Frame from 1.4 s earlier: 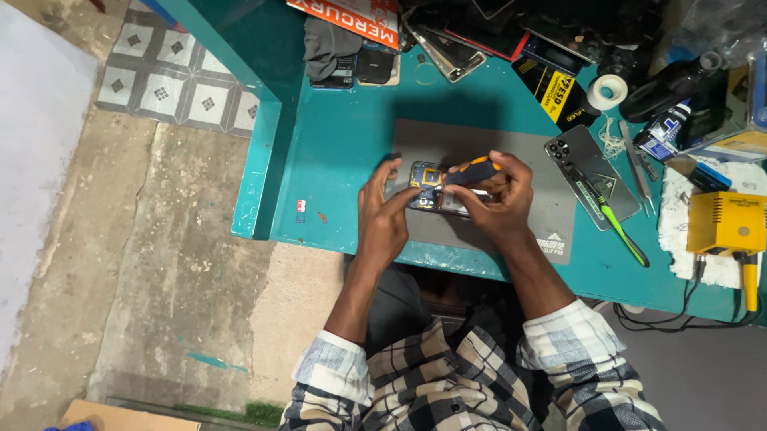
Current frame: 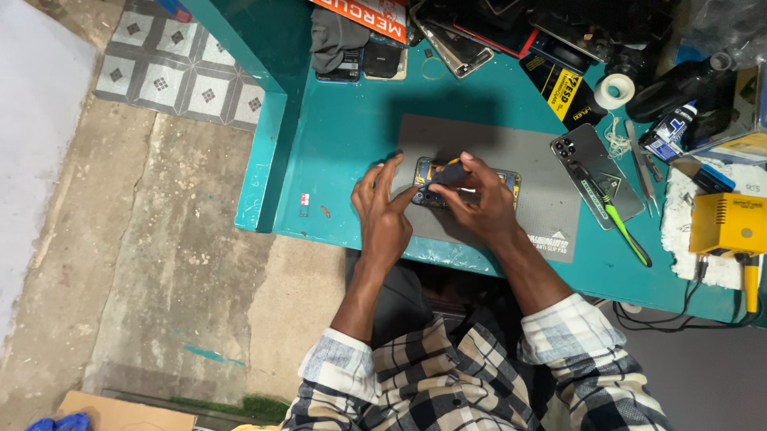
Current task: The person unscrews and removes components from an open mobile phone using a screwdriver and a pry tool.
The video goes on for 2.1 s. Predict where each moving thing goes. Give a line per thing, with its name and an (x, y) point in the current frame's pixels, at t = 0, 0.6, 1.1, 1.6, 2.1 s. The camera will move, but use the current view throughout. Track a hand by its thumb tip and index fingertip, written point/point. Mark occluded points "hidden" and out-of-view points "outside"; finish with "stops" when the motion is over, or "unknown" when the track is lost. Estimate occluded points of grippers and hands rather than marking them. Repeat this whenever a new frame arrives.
black and orange screwdriver: (449, 174) (432, 179) (429, 171) stops
right hand: (435, 189)/(466, 155) (423, 193)/(426, 154) (419, 192)/(430, 151) (421, 195)/(425, 155) (423, 194)/(431, 155)

